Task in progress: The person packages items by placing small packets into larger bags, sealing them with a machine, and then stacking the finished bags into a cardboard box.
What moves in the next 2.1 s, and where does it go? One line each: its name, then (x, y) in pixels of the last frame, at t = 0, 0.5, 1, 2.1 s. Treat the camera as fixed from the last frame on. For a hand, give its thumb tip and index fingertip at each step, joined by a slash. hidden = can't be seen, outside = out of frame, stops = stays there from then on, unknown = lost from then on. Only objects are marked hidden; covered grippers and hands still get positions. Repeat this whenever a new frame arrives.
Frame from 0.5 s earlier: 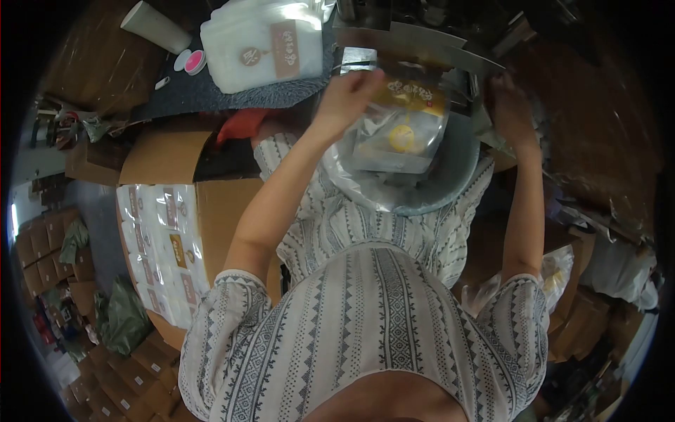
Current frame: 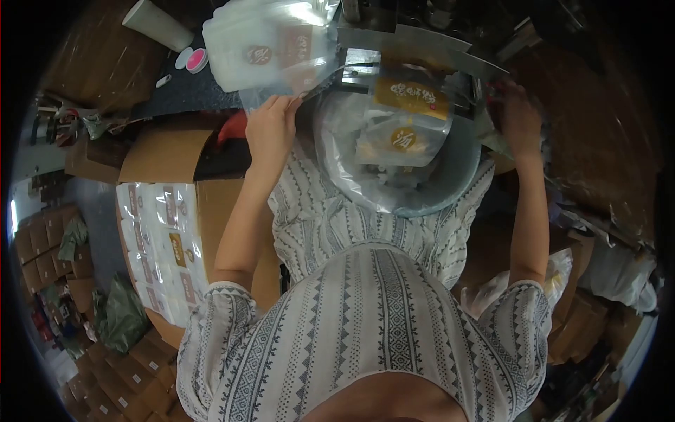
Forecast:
clear pouch with gold label: (287, 65) (371, 107) (409, 121) hidden
clear pouch with gold label: hidden (274, 51) (274, 51) (398, 138)
left hand: (296, 103)/(292, 100) (344, 124)/(344, 117) (402, 93)/(400, 104) (384, 126)/(381, 125)
right hand: (504, 101)/(505, 90) (432, 118)/(429, 101) (478, 105)/(482, 87) (432, 100)/(428, 77)

